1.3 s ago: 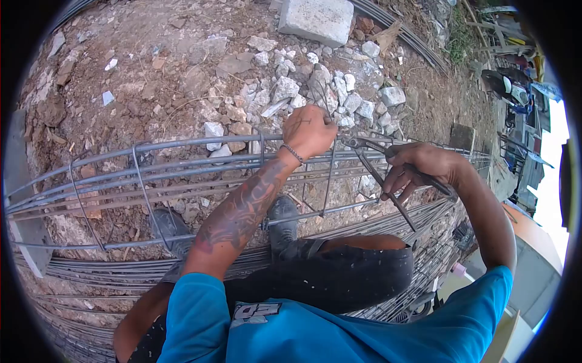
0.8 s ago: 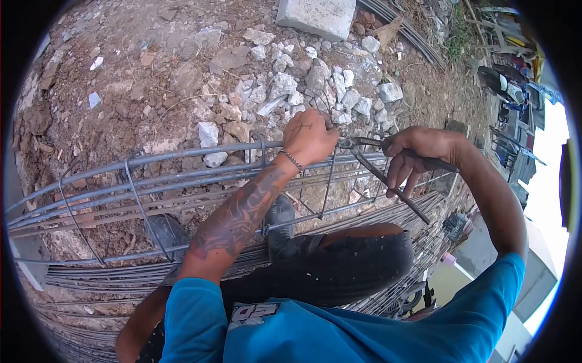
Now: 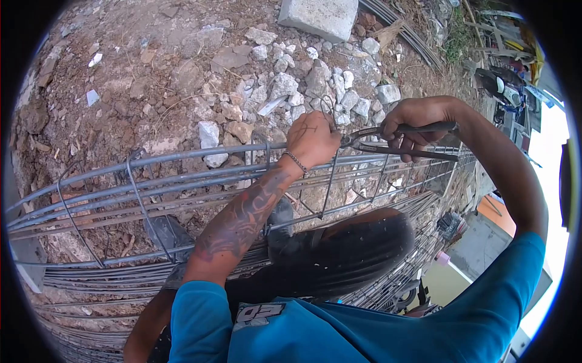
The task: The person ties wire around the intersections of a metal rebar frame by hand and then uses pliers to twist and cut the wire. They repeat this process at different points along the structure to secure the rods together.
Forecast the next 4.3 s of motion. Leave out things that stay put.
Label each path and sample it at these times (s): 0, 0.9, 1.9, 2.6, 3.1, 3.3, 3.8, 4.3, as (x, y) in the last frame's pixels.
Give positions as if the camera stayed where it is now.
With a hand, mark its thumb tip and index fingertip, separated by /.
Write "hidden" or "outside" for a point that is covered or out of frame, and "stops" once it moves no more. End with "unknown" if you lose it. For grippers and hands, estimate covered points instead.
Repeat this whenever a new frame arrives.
dark metal pliers: (393, 142) hidden (332, 80) (400, 107) (404, 110) (408, 123) (409, 95) (390, 97)
left hand: (337, 132)/(327, 133) (391, 158)/(390, 138) (347, 88)/(338, 102) (391, 131)/(381, 133) (397, 146)/(395, 116) (415, 129)/(404, 79) (392, 117)/(384, 115) (383, 111)/(376, 114)
right hand: (388, 132)/(394, 147) (398, 133)/(402, 135) (333, 46)/(332, 55) (432, 82)/(414, 85) (446, 81)/(416, 77) (452, 90)/(419, 87) (453, 93)/(419, 80) (440, 72)/(396, 70)

